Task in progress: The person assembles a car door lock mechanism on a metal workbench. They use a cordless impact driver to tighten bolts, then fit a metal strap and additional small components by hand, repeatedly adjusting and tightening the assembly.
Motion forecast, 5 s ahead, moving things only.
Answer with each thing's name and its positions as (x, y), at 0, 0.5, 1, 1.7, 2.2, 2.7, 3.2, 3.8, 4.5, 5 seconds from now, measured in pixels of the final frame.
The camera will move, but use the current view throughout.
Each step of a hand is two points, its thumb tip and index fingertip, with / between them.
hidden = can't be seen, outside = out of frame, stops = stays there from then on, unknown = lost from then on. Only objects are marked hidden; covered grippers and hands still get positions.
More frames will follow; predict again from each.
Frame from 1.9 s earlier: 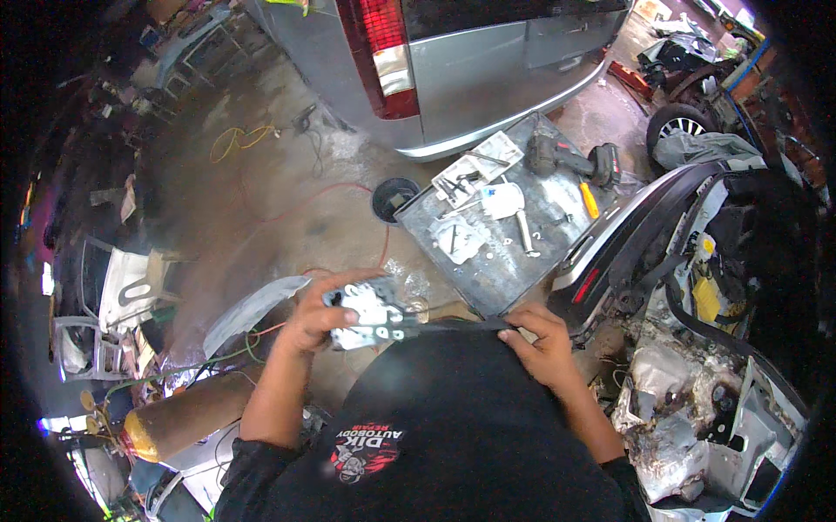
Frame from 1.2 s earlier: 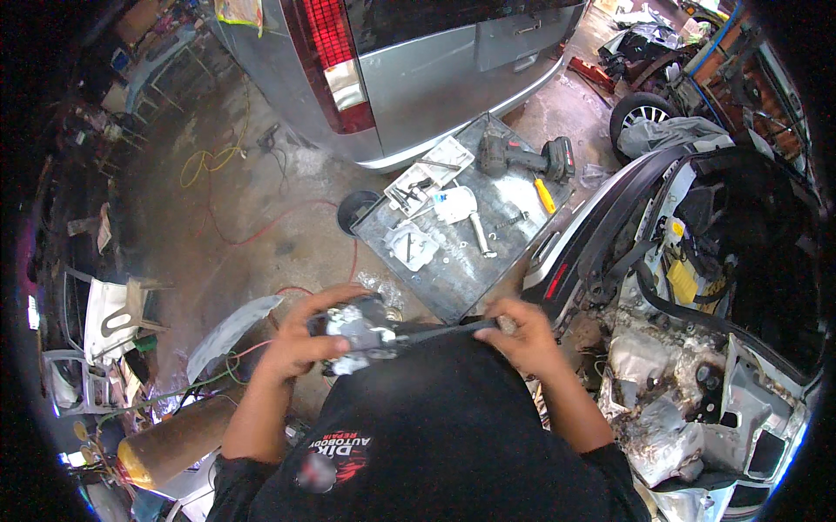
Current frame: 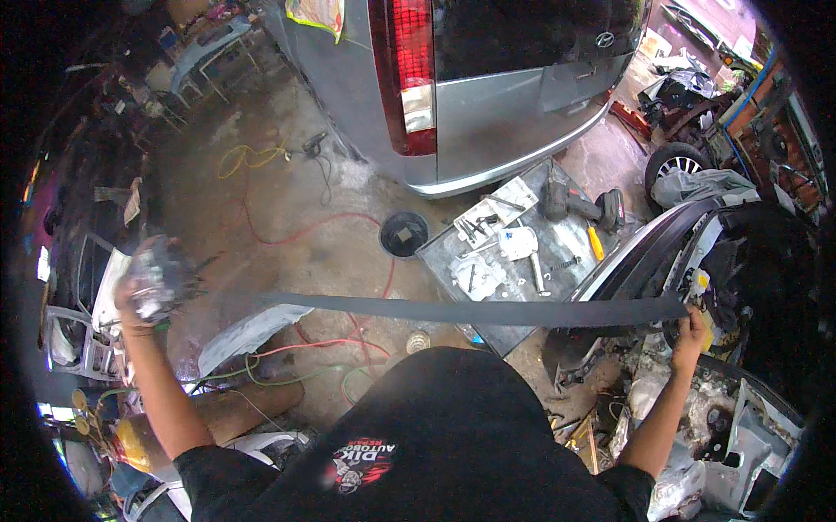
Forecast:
metal lock mechanism: (159, 279) (483, 326) (445, 363) (400, 334) (452, 353) (476, 349) (491, 337) (490, 342) (493, 341) (487, 339)
long dark strap: (470, 313) (535, 356) (526, 362) (491, 331) (516, 322) (524, 307) (531, 300) stops
black coil spring rod: (567, 264) (567, 264) (567, 264) (567, 264) (567, 264) (567, 264) (564, 261) (552, 282) (552, 271) (553, 273)
left hand: (134, 288)/(151, 249) (464, 337)/(489, 290) (431, 377)/(441, 317) (376, 350)/(392, 297) (448, 362)/(439, 327) (473, 361)/(459, 326) (490, 351)/(473, 313) (491, 356)/(475, 317) (493, 353)/(476, 314) (483, 349)/(475, 318)
right hand: (680, 318)/(679, 307) (547, 362)/(550, 355) (559, 363)/(563, 354) (535, 343)/(534, 335) (526, 327)/(513, 315) (580, 250)/(573, 235) (569, 268)/(565, 257) (552, 287)/(548, 277) (553, 271)/(552, 270) (555, 270)/(550, 267)

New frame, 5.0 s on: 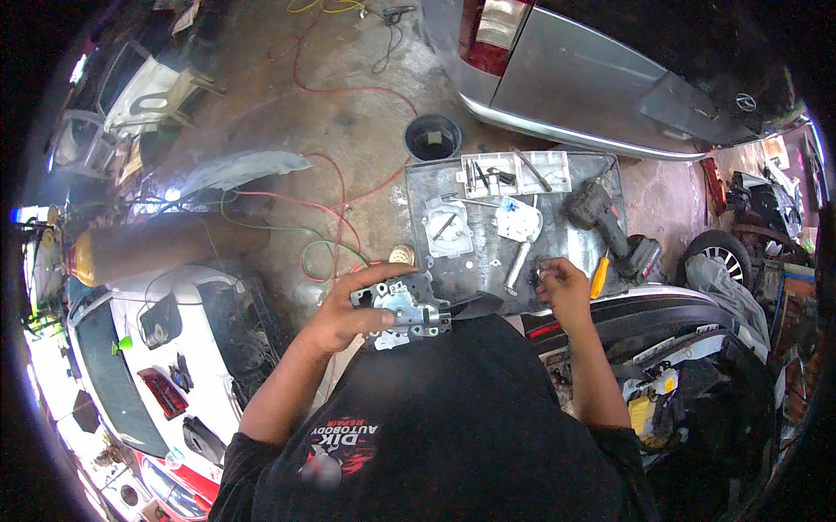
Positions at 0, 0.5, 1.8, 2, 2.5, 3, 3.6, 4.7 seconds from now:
small metal clip: hidden hidden hidden hidden (468, 266) (420, 309) (416, 307) hidden
left hand: (388, 324)/(412, 278) (389, 324)/(410, 275) (385, 353)/(403, 289) (387, 347)/(406, 287) (390, 326)/(414, 276) (397, 300)/(422, 268) stops
right hand: (543, 273)/(541, 267) (554, 274)/(552, 263) (461, 245)/(461, 240) (460, 241)/(460, 235) (472, 272)/(466, 258) (439, 322)/(427, 315) (449, 322)/(427, 314) (438, 328)/(430, 321)

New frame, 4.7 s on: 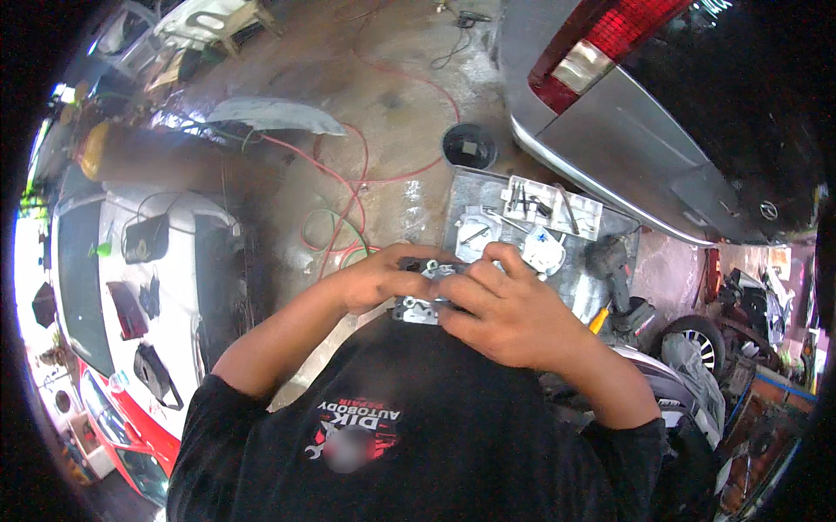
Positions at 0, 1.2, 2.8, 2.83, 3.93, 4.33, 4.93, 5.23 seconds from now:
metal lock mechanism: (423, 292) (421, 299) (433, 308) (435, 309) (444, 317) (442, 318) (427, 323) (419, 311)
left hand: (431, 291)/(456, 265) (410, 302)/(436, 270) (423, 322)/(449, 277) (425, 324)/(451, 278) (445, 324)/(453, 285) (445, 322)/(452, 286) (432, 322)/(442, 290) (432, 317)/(443, 282)
right hand: (464, 328)/(457, 319) (509, 294)/(518, 280) (489, 254)/(489, 246) (490, 258)/(490, 249) (457, 293)/(453, 274) (459, 289)/(463, 274) (445, 292)/(449, 274) (445, 287)/(446, 263)

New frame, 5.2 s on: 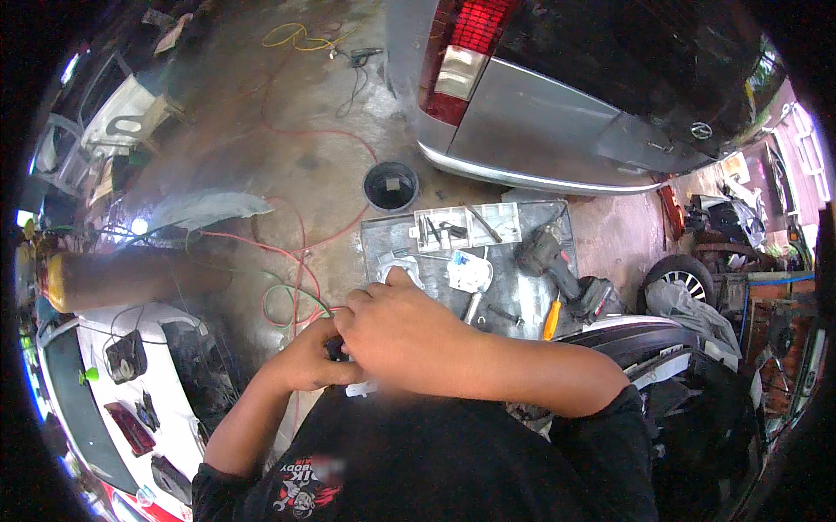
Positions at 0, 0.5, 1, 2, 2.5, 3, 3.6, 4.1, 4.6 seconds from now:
metal lock mechanism: (355, 373) (353, 378) (367, 374) (367, 351) (362, 351) stops
left hand: (366, 376)/(371, 339) (365, 382)/(368, 345) (360, 390)/(371, 339) (351, 351)/(371, 325) (357, 348)/(376, 324) (354, 351)/(375, 327) (358, 360)/(380, 330) stops
right hand: (363, 348)/(359, 326) (366, 356)/(360, 331) (425, 278)/(427, 272) (428, 371)/(421, 359) (406, 380)/(397, 370) (411, 379)/(390, 369) (406, 387)/(392, 382) (412, 382)/(395, 378) (409, 385)/(400, 378)

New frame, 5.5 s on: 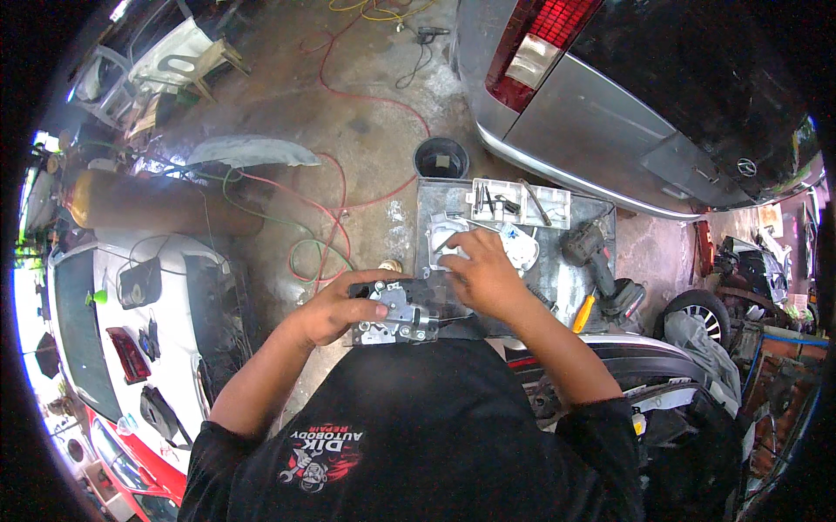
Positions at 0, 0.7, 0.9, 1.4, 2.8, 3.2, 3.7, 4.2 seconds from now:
metal lock mechanism: (397, 313) (399, 311) (400, 306) (417, 298) (402, 305) (407, 303) (411, 304) (410, 310)
left hand: (384, 314)/(409, 286) (387, 310)/(408, 285) (389, 306)/(410, 284) (415, 289)/(427, 272) (414, 266)/(428, 270) (418, 267)/(433, 270) (422, 267)/(432, 272) (427, 278)/(443, 267)
right hand: (457, 272)/(449, 262) (449, 251)/(447, 251) (447, 249)/(446, 249) (479, 234)/(477, 227) (410, 312)/(394, 307) (408, 313)/(400, 305) (411, 312)/(400, 309) (408, 319)/(400, 313)

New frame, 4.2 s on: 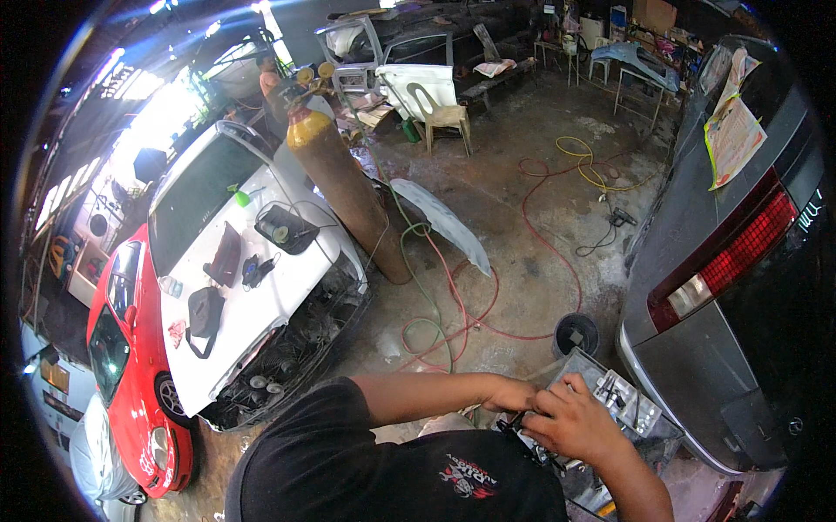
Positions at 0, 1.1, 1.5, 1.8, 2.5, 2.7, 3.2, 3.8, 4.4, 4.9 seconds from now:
dark metal pin: hidden (572, 402) (572, 402) (572, 402) (572, 402) (572, 402) (572, 402) (578, 399) (552, 443) hidden
left hand: (547, 418)/(556, 418) (501, 417)/(521, 409) (516, 438)/(538, 419) (524, 441)/(545, 424) (512, 444)/(541, 423) (508, 444)/(539, 422) (506, 441)/(533, 418) (513, 434)/(536, 414) (533, 430)/(551, 420) (535, 437)/(551, 423)
right hand: (531, 434)/(531, 427) (516, 436)/(513, 418) (640, 475)/(663, 458) (638, 477)/(666, 456) (673, 434)/(671, 444) (682, 431)/(687, 436) (572, 434)/(577, 425) (575, 406)/(581, 391) (552, 459)/(556, 450) (544, 464)/(559, 459)

